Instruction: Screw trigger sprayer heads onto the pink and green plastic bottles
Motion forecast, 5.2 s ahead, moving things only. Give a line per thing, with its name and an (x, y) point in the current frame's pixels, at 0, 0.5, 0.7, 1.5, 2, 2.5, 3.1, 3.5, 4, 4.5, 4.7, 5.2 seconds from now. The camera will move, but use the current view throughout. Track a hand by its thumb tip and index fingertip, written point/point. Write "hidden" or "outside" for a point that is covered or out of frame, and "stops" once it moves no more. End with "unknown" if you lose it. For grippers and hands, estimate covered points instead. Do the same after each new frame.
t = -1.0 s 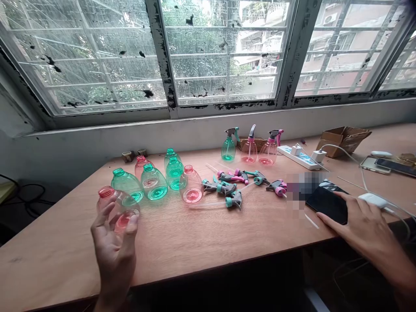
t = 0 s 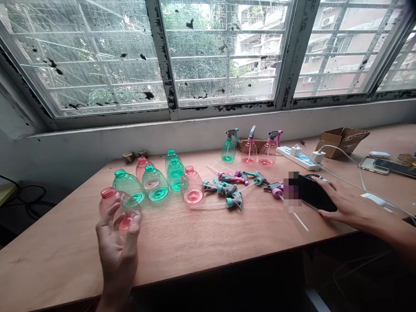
pink plastic bottle: (116, 211) (116, 211) (116, 211) (116, 211) (116, 211) (116, 211) (116, 211) (147, 215) (199, 232) (199, 231) (196, 224) (201, 229)
pink and grey trigger sprayer head: (276, 190) (276, 190) (276, 190) (276, 190) (276, 190) (276, 190) (276, 190) (276, 190) (276, 190) (272, 193) (284, 184) (293, 188)
black smartphone: (315, 193) (317, 196) (311, 191) (334, 202) (328, 194) (328, 203) (333, 196) (325, 191) stops
left hand: (143, 216)/(120, 201) (145, 214)/(126, 201) (145, 214)/(127, 201) (146, 213)/(130, 199) (148, 213)/(133, 198) (148, 213)/(135, 200) (137, 206)/(90, 193) (158, 217)/(140, 196) (207, 255)/(192, 208) (202, 251)/(190, 210) (195, 243)/(181, 212) (195, 243)/(188, 213)
right hand: (317, 204)/(313, 177) (319, 209)/(310, 190) (320, 205)/(304, 178) (323, 217)/(327, 207) (316, 205)/(333, 187) (324, 208)/(336, 190) (321, 208)/(336, 195) (285, 203)/(296, 179) (240, 211)/(240, 192) (271, 195)/(272, 190) (286, 199)/(300, 184) (291, 195)/(301, 179)

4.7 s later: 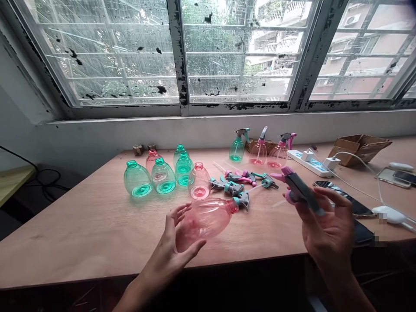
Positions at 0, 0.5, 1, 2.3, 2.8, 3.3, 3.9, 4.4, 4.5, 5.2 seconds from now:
pink plastic bottle: (205, 219) (210, 224) (213, 231) (218, 236) (218, 236) (221, 231) stops
pink and grey trigger sprayer head: (298, 187) (306, 193) (259, 209) (267, 226) (267, 226) (270, 223) stops
left hand: (201, 238)/(189, 206) (202, 238)/(196, 208) (209, 251)/(199, 213) (205, 253)/(197, 207) (202, 250)/(198, 211) (204, 255)/(195, 205) (205, 256)/(197, 208) stops
right hand: (299, 202)/(316, 188) (305, 199)/(316, 183) (253, 215)/(251, 207) (247, 232)/(243, 227) (249, 232)/(246, 232) (250, 230)/(247, 224) (253, 228)/(250, 225) (251, 230)/(248, 229) stops

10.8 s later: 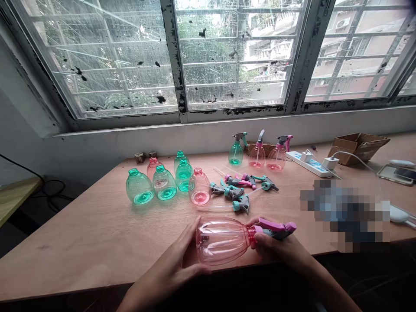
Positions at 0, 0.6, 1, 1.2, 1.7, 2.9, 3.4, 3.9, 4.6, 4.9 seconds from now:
left hand: (205, 266)/(199, 218) (205, 266)/(199, 217) (204, 262)/(199, 217) (205, 264)/(199, 216) (206, 265)/(199, 216) (202, 256)/(199, 218) (205, 266)/(199, 217) (205, 264)/(200, 215) stops

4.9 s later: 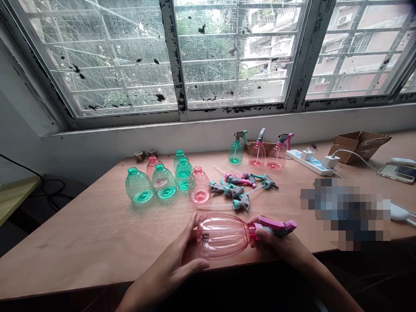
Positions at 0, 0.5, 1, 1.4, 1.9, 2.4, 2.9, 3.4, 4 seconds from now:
right hand: (254, 228)/(248, 228) (255, 224)/(247, 234) (255, 226)/(247, 229) (255, 223)/(247, 229) (254, 228)/(251, 231) (250, 237)/(249, 230) stops

